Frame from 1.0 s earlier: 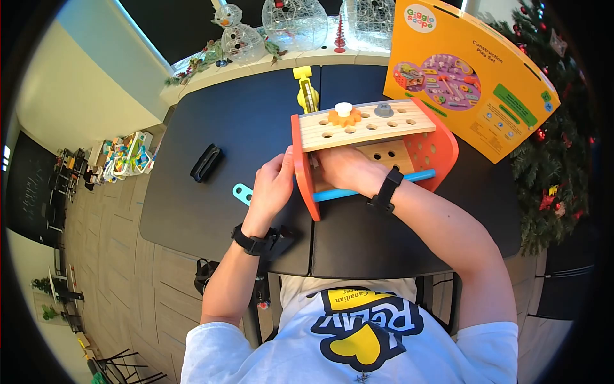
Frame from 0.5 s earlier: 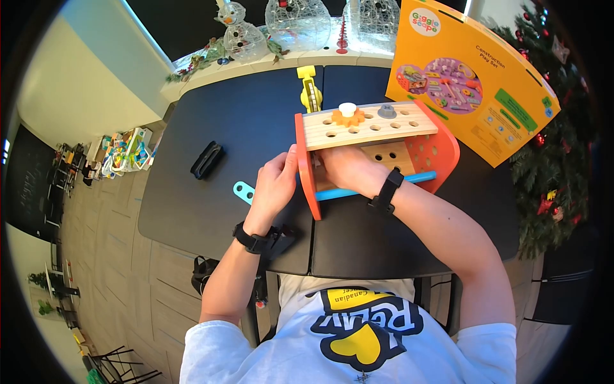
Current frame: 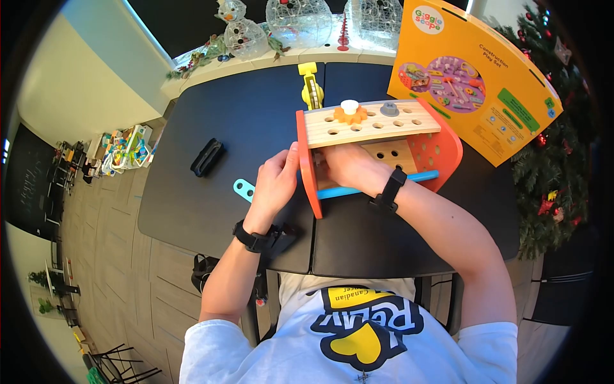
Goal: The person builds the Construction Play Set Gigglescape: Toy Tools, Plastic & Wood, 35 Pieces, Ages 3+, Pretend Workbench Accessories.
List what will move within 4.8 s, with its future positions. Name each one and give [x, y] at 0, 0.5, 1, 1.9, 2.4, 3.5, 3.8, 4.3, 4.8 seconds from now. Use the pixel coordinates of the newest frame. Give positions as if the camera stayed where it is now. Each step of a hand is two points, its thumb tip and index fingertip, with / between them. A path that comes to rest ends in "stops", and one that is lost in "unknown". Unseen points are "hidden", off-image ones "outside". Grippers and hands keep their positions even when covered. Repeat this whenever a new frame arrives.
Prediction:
wooden toy workbench with red sides: [374, 152] [374, 151] [373, 151] [374, 151] [374, 152] [374, 146] [371, 143] [360, 120] [349, 130]
left hand: [293, 143]/[299, 163] [293, 142]/[300, 160] [293, 143]/[299, 162] [294, 144]/[301, 162] [293, 143]/[300, 162] [294, 126]/[303, 131] [296, 118]/[310, 125] [299, 150]/[286, 99] [287, 169]/[280, 125]
right hand: [323, 163]/[321, 154] [320, 166]/[318, 150] [319, 169]/[317, 151] [321, 171]/[322, 158] [320, 169]/[318, 158] [455, 88]/[451, 83] [429, 99]/[411, 105] [432, 120]/[423, 91] [415, 159]/[423, 106]

